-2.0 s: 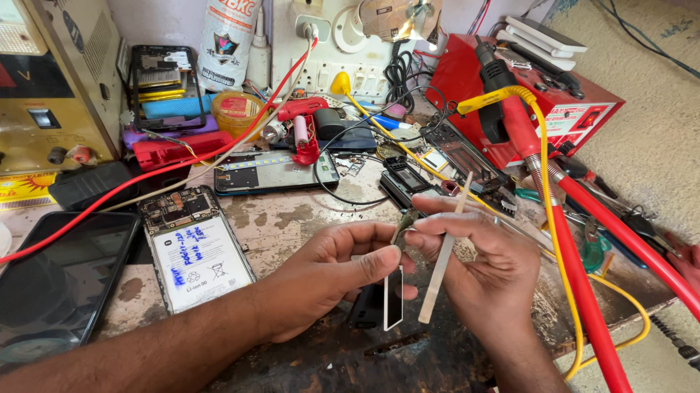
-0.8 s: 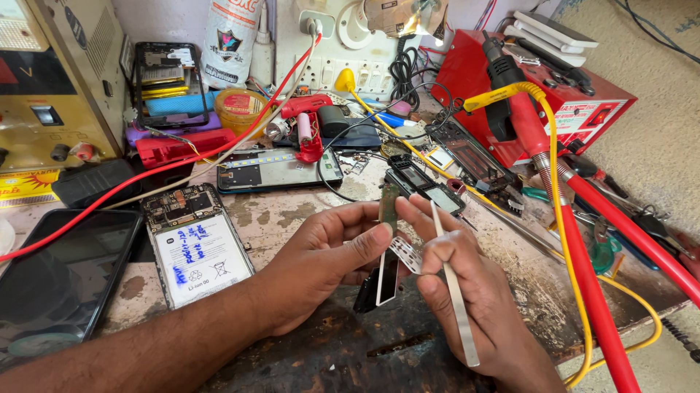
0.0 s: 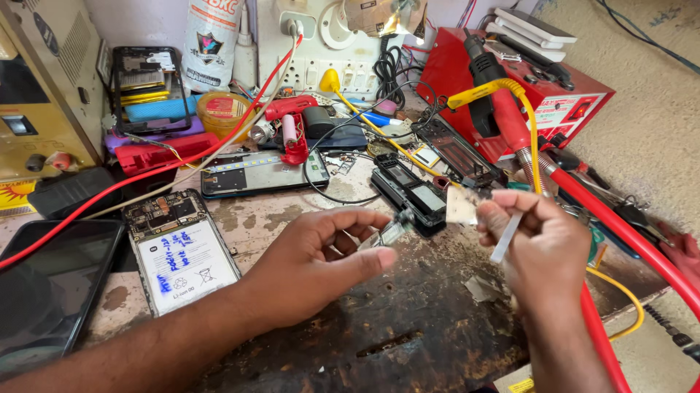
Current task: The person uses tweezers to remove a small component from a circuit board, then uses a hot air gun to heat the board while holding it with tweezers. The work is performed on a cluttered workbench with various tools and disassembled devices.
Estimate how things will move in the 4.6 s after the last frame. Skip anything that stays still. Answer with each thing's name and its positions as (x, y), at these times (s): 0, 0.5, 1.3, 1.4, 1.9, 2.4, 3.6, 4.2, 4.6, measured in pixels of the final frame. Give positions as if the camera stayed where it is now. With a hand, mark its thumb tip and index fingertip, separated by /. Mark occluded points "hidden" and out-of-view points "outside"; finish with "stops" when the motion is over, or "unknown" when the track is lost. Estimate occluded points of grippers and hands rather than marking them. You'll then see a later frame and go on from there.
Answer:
green circuit board with attached screen: (392, 230) (370, 268) (357, 275) (357, 277) (368, 289) (371, 281) (364, 250) (363, 249) (360, 241)
flat steel tweezers: (507, 235) (513, 241) (514, 208) (483, 217) (490, 236) (463, 123) (407, 123) (406, 123) (416, 116)
keypad dome sheet: (464, 205) (429, 201) stops
left hand: (387, 261)/(387, 235) (365, 292)/(383, 243) (343, 294)/(369, 255) (344, 293)/(374, 254) (337, 291)/(376, 266) (347, 283)/(373, 257) (354, 268)/(365, 218) (352, 267)/(362, 213) (353, 260)/(355, 198)
right hand: (487, 206)/(493, 198) (486, 207)/(479, 194) (475, 241)/(473, 218) (458, 258)/(452, 233) (463, 255)/(450, 253) (429, 133)/(424, 130) (389, 130)/(392, 127) (388, 129)/(394, 127) (394, 117)/(398, 117)

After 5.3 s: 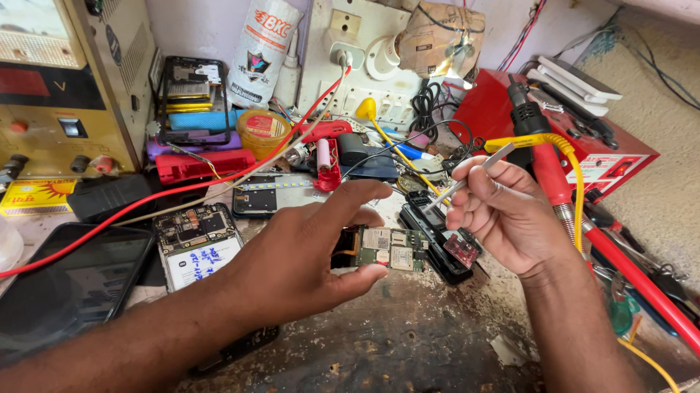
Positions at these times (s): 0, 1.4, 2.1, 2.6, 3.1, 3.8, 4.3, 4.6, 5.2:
green circuit board with attached screen: (392, 249) (378, 258) (376, 257) (378, 258) (379, 260) (383, 257) (385, 258) (374, 280) (384, 336)
flat steel tweezers: (468, 177) (420, 202) (416, 199) (424, 201) (426, 202) (440, 196) (446, 192) (419, 201) (380, 218)
left hand: (376, 274)/(379, 192) (363, 279)/(385, 201) (363, 280)/(382, 200) (366, 278)/(375, 195) (368, 278)/(375, 195) (375, 279)/(371, 185) (373, 281)/(371, 186) (360, 299)/(380, 208) (365, 342)/(401, 266)
right hand: (482, 170)/(462, 174) (410, 200)/(406, 217) (406, 200)/(400, 211) (421, 197)/(412, 214) (429, 201)/(416, 214) (442, 195)/(425, 205) (453, 187)/(435, 198) (415, 201)/(413, 224) (388, 238)/(384, 222)

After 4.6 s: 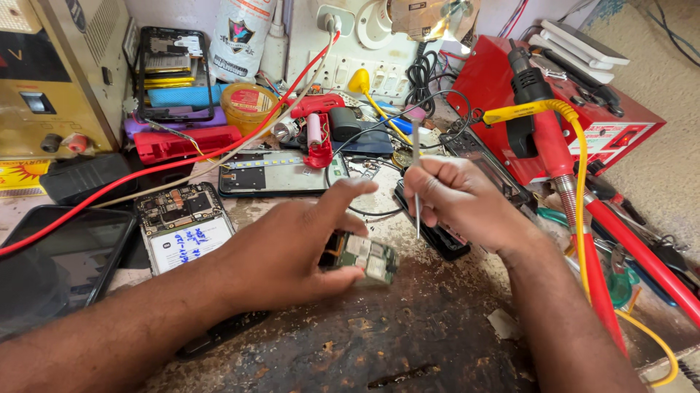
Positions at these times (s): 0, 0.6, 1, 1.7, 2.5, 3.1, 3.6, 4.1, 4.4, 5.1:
green circuit board with attached screen: (369, 260) (380, 318) (395, 367) (408, 392) outside outside outside outside outside outside
flat steel tweezers: (417, 177) (380, 201) (376, 231) (465, 392) outside outside hidden hidden hidden hidden
maroon solder wire spool: hidden hidden hidden (481, 223) (481, 223) (481, 223) (481, 223) (483, 217) (486, 216) (510, 221)
left hand: (354, 280)/(375, 184) (360, 324)/(398, 245) (373, 366)/(435, 298) (378, 383)/(440, 347) outside/(459, 372) outside/(466, 363) outside/(474, 358) outside/(470, 345) outside/(455, 304) outside/(468, 326)
right hand: (412, 176)/(411, 201) (384, 216)/(380, 199) (373, 226)/(372, 207) (420, 293)/(427, 270) (489, 382)/(484, 371) outside (523, 294)/(518, 272) (511, 243)/(464, 196) (480, 229)/(473, 206) (492, 223)/(505, 198)

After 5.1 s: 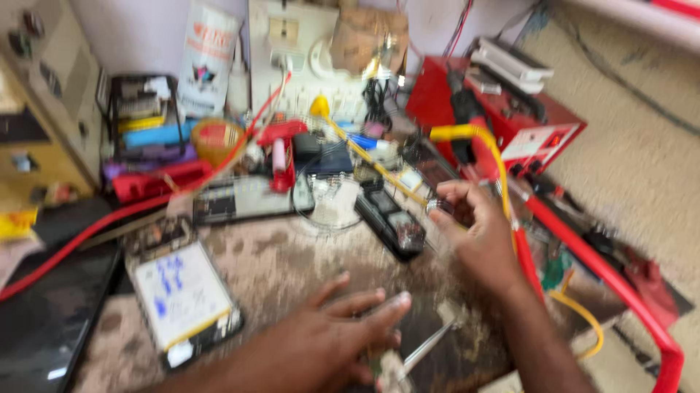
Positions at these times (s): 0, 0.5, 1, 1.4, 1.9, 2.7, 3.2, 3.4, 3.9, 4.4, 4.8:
green circuit board with attached screen: (392, 371) outside outside (420, 387) (424, 392) (416, 387) stops
maroon solder wire spool: (440, 207) (403, 356) (400, 377) (414, 359) (420, 363) (410, 365) stops
small orange screwdriver: hidden hidden hidden hidden hidden hidden hidden hidden hidden (501, 258) (481, 363)
left hand: (369, 366)/(407, 294) (372, 386)/(391, 283) (374, 382)/(418, 303) (390, 369)/(431, 297) (397, 373)/(435, 292) (388, 370)/(429, 293) (385, 378)/(427, 288) (388, 378)/(428, 296) (391, 381)/(428, 300) (389, 378)/(426, 299) (390, 381)/(412, 319)
right hand: (431, 211)/(440, 189) (411, 359)/(412, 337) (440, 368)/(425, 339) (446, 369)/(434, 353) (449, 368)/(442, 356) (466, 258)/(468, 242) (475, 311)/(457, 295) (476, 310)/(460, 295) (447, 263)/(450, 252) (537, 221)/(528, 219) (450, 361)/(444, 336)

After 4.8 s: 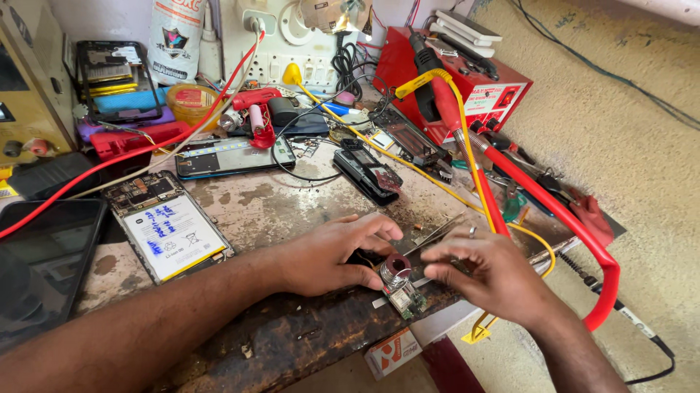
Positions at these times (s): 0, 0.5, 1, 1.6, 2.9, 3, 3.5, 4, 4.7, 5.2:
long pointed steel tweezers: (435, 234) (415, 212) (433, 212) stops
small orange screwdriver: (457, 265) hidden hidden (421, 274) (420, 280) (420, 280) (431, 265) stops
red and black hot air gun: (439, 84) (439, 84) (439, 84) (439, 84) (439, 84) (439, 84) (439, 84) (437, 71) (511, 26) (593, 289)
left hand: (381, 291)/(396, 238) (376, 289)/(390, 243) (382, 286)/(394, 241) (383, 282)/(397, 238) (384, 300)/(414, 222) (382, 300)/(411, 224) (382, 304)/(416, 219) (382, 222)/(388, 209) (383, 215)/(388, 199) (414, 211)/(418, 203)
right hand: (431, 274)/(425, 256) (421, 228)/(425, 218) (440, 280)/(427, 263) (434, 280)/(422, 267) (431, 286)/(420, 267) (431, 287)/(421, 267) (462, 251)/(454, 236) (480, 114)/(470, 125) (501, 83)/(520, 70) (536, 289)/(570, 264)

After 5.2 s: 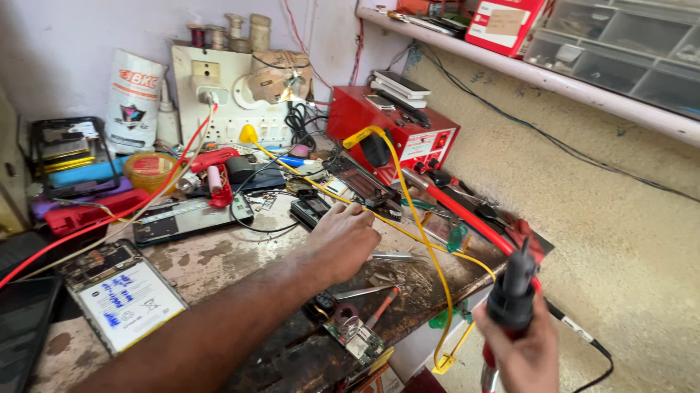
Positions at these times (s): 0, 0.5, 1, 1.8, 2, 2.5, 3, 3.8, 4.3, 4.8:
long pointed steel tweezers: (392, 257) (385, 251) (388, 277) (449, 233) (479, 282) (462, 309) (457, 310) (400, 268) (336, 244) (319, 243)
red and black hot air gun: (509, 309) outside (411, 360) (423, 375) (417, 374) outside outside outside (373, 385) (371, 381)
left hand: (363, 256)/(365, 248) (362, 241)/(368, 224) (382, 278)/(372, 271) (418, 246)/(444, 242) (457, 276)/(461, 259) (458, 309)/(467, 301) (450, 303)/(464, 302) (387, 254)/(398, 252) (341, 255)/(326, 226) (333, 255)/(310, 214)
right hand: (477, 314)/(501, 287) (402, 385)/(419, 374) (378, 357)/(395, 340) (387, 361)/(415, 346) (379, 364)/(405, 345) (364, 390)/(388, 363) outside/(377, 372) (357, 389)/(371, 374) (344, 382)/(356, 375) (345, 384)/(357, 379)

